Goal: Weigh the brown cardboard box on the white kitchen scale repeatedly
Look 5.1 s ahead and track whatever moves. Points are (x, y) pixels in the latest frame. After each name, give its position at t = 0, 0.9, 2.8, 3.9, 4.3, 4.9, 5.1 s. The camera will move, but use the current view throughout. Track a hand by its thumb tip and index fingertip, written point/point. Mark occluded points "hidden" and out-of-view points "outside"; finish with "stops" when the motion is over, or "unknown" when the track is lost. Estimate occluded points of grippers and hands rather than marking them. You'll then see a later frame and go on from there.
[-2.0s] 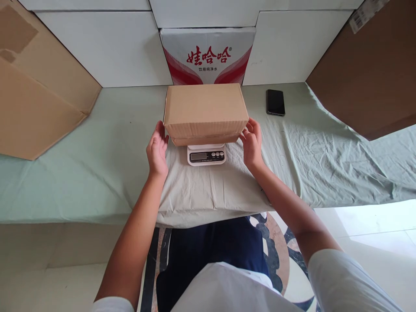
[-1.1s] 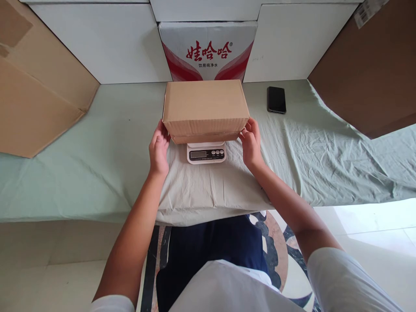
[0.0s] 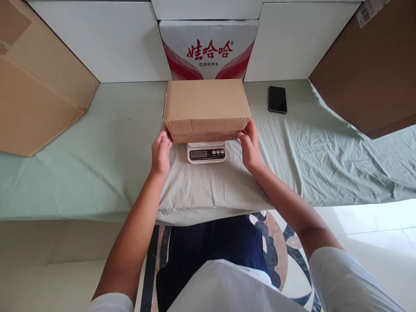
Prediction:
small brown cardboard box: (207, 110) (202, 84) (202, 89) (207, 111) stops
left hand: (163, 136)/(175, 124) (165, 89)/(177, 93) (165, 88)/(177, 90) (162, 142)/(177, 126) (164, 137)/(178, 123) stops
right hand: (238, 132)/(237, 120) (224, 95)/(228, 89) (221, 97)/(221, 89) (231, 139)/(236, 111) stops

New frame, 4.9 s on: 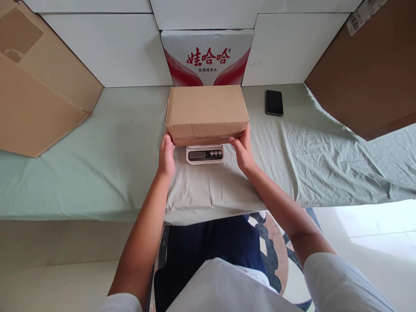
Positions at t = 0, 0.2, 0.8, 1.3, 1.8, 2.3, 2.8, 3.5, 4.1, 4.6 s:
small brown cardboard box: (207, 115) (207, 115) (206, 115) (207, 115) (207, 115) (207, 115) (207, 115) (207, 115) (207, 85) (201, 92)
left hand: (164, 137)/(178, 125) (164, 137)/(179, 125) (165, 140)/(176, 123) (160, 142)/(167, 124) (158, 138)/(165, 122) (156, 141)/(165, 123) (157, 139)/(166, 123) (165, 143)/(175, 125) (174, 116)/(172, 104) (171, 97)/(180, 98)
right hand: (227, 138)/(234, 112) (227, 138)/(234, 113) (230, 139)/(235, 115) (244, 130)/(251, 114) (244, 129)/(247, 116) (243, 130)/(243, 116) (242, 129)/(240, 117) (237, 133)/(233, 121) (235, 110)/(239, 87) (225, 96)/(226, 93)

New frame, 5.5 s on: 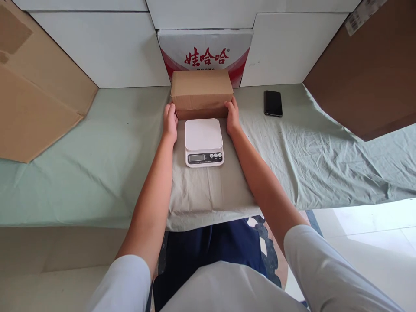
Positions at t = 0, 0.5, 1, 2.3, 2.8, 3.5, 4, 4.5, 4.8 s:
small brown cardboard box: (202, 94) (201, 94) (201, 94) (207, 112) (206, 116) stops
left hand: (173, 99)/(177, 104) (162, 97)/(170, 97) (173, 98)/(180, 103) (162, 136)/(168, 133) (157, 135)/(176, 126) (123, 128)/(149, 116) (169, 127)/(173, 134) (166, 126)/(172, 135) (153, 123)/(167, 119)

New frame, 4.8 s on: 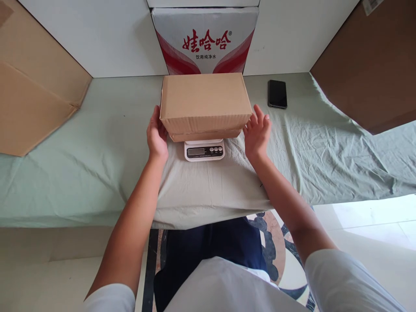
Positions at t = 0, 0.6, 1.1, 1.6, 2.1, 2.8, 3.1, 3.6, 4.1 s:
left hand: (150, 115)/(164, 111) (137, 113)/(157, 104) (140, 112)/(161, 103) (144, 119)/(164, 106) (145, 120)/(167, 107) (146, 119)/(170, 108) (146, 118)/(171, 109) (142, 120)/(171, 109) (148, 119)/(172, 112)
right hand: (265, 112)/(247, 105) (267, 112)/(249, 107) (259, 113)/(243, 106) (257, 114)/(240, 105) (255, 115)/(235, 108) stops

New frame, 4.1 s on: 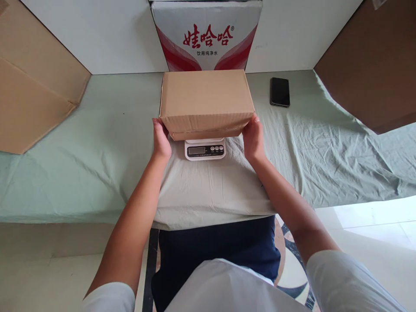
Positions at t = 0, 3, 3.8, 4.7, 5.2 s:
small brown cardboard box: (207, 105) (200, 80) stops
right hand: (256, 115)/(236, 108) (226, 91)/(223, 79) (224, 91)/(223, 80) (230, 88)/(227, 79) (226, 88)/(221, 82)

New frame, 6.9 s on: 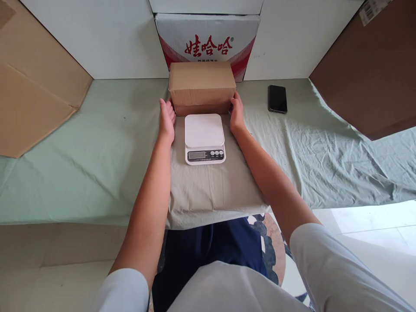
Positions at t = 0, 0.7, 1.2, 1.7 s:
small brown cardboard box: (202, 88) (202, 88) (201, 69) (206, 104)
left hand: (156, 94)/(174, 93) (157, 93)/(175, 92) (146, 91)/(169, 81) (155, 145)/(170, 121)

